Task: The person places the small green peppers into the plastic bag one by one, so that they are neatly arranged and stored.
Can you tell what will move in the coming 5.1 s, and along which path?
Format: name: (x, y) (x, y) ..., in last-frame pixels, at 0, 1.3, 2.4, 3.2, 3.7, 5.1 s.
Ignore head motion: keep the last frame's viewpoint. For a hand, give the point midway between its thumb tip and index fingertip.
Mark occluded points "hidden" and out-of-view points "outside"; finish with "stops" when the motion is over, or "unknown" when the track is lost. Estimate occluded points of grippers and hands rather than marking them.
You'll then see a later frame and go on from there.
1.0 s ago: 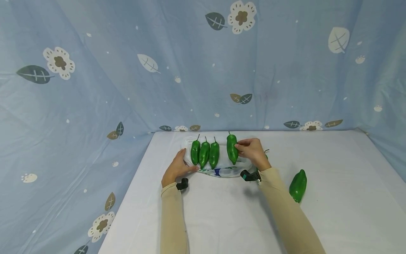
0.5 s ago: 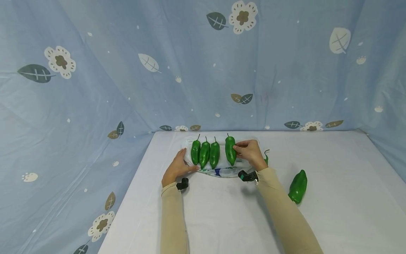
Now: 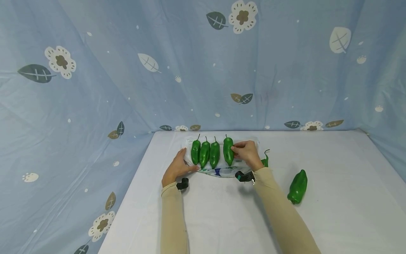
right hand: (232, 147) (229, 150) (228, 153) (228, 149) (230, 141) (271, 141)

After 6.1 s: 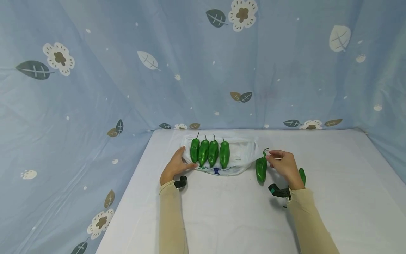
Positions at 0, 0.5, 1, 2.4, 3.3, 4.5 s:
small green pepper: (261, 169) (261, 169) (260, 169) (258, 171) (263, 168) (271, 155)
right hand: (268, 155) (265, 160) (265, 162) (262, 165) (267, 165) (276, 152)

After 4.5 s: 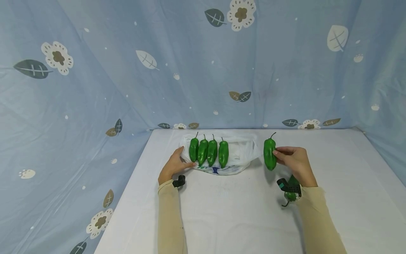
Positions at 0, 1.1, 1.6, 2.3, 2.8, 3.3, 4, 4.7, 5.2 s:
small green pepper: (270, 154) (253, 143) (244, 143) (237, 144) (236, 147) (235, 149) (234, 152) (232, 153) (230, 154)
right hand: (274, 151) (258, 140) (248, 139) (242, 142) (240, 144) (239, 147) (238, 150) (235, 151) (234, 152)

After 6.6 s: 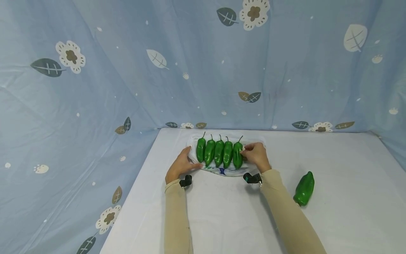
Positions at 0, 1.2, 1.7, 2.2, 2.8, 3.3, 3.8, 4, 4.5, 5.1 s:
right hand: (242, 151) (258, 140) (269, 141) (281, 144) (294, 157) (299, 167) (303, 179) (304, 183) (306, 187) (304, 188)

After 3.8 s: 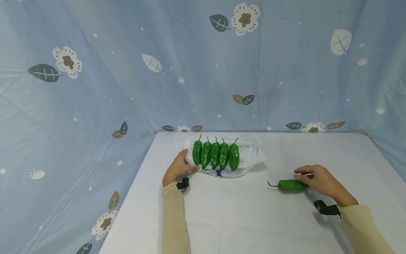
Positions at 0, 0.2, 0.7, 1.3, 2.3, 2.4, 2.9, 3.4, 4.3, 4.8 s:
long green pepper: (294, 186) (293, 184) (295, 186) (294, 186) (289, 174) (288, 172) (283, 164) (274, 158) (256, 149) (251, 149)
right hand: (297, 178) (298, 182) (300, 185) (298, 187) (293, 175) (292, 173) (286, 166) (276, 160) (259, 151) (253, 151)

